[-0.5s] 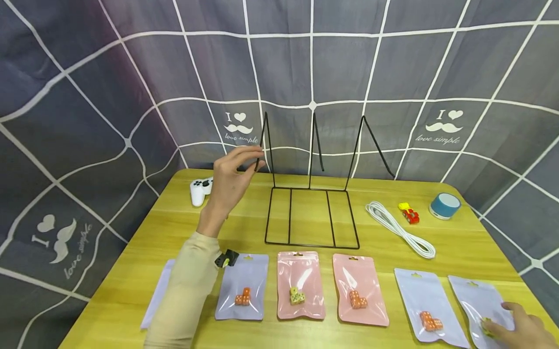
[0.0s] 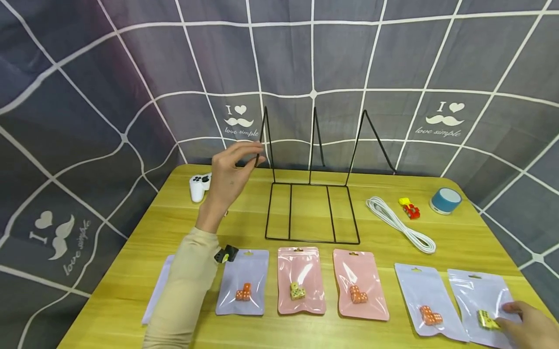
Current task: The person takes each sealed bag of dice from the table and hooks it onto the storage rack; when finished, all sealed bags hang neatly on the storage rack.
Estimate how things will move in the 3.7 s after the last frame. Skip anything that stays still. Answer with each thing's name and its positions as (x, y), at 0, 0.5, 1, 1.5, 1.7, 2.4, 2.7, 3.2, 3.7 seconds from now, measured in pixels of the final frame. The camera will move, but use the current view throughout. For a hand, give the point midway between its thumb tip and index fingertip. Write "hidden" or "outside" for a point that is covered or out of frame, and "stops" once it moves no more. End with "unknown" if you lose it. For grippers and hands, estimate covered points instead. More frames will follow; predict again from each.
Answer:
purple bag with yellow dice: hidden (484, 287) (447, 237) (411, 210) (405, 205) (389, 195) (384, 188) (378, 174) hidden

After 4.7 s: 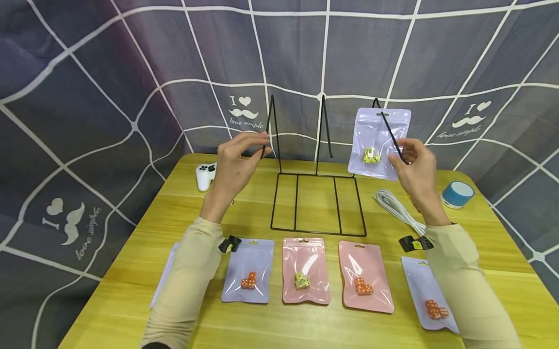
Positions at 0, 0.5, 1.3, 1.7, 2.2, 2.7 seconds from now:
right hand: (387, 149) (387, 146) (395, 152) (412, 183) (431, 231) unknown

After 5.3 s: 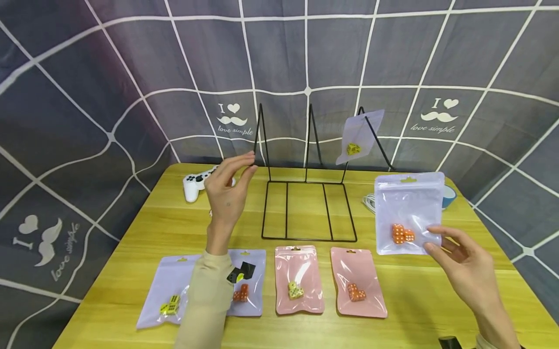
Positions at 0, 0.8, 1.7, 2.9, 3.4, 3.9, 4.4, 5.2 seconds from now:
purple bag with orange dice: (409, 213) (386, 193) (374, 168) (365, 148) (364, 146) (359, 138) stops
right hand: (420, 239) (398, 219) (382, 191) (369, 170) (369, 170) (375, 183) (374, 218) (374, 268)

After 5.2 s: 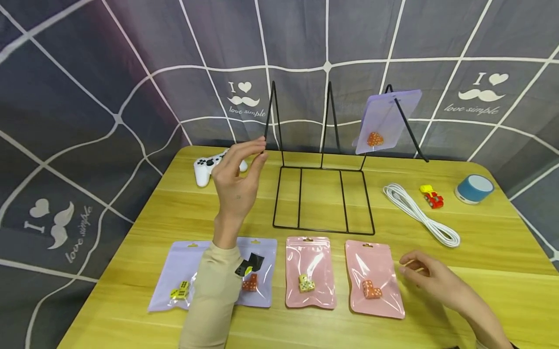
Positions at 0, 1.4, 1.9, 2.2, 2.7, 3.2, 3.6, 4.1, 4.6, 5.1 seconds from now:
pink bag with orange dice: (373, 278) (375, 274) (366, 255) (355, 236) (348, 211) (348, 195) (340, 192) (333, 184) (329, 174) (330, 163)
right hand: (394, 267) (387, 282) (382, 265) (373, 248) (368, 229) (365, 216) (358, 211) (351, 203) (346, 191) (345, 179)

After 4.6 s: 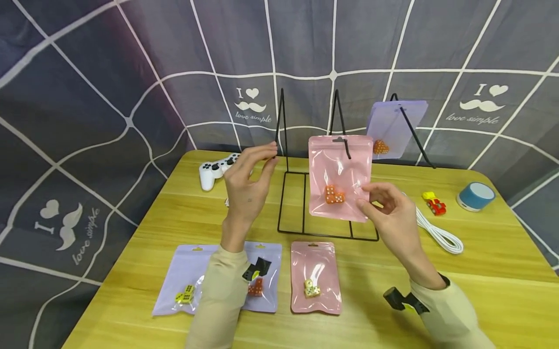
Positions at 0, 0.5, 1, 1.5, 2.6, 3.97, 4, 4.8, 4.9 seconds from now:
pink bag with orange dice: (340, 178) (342, 168) (342, 159) (339, 150) (331, 130) (336, 121) stops
right hand: (354, 195) (353, 184) (353, 173) (350, 165) (344, 144) (359, 171) (359, 172) (347, 228) (343, 237)

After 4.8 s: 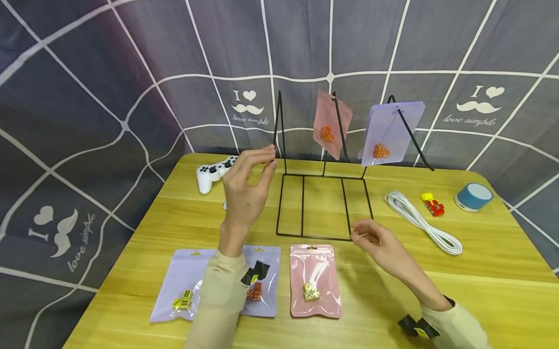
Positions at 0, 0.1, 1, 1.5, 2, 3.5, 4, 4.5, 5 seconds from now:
pink bag with yellow dice: (314, 281) (314, 281) (312, 282) (317, 277) (320, 264) (345, 202) (344, 196) (336, 185) (333, 175)
right hand: (346, 232) (341, 240) (324, 283) (326, 279) (330, 264) (359, 211) (358, 204) (352, 192) (350, 180)

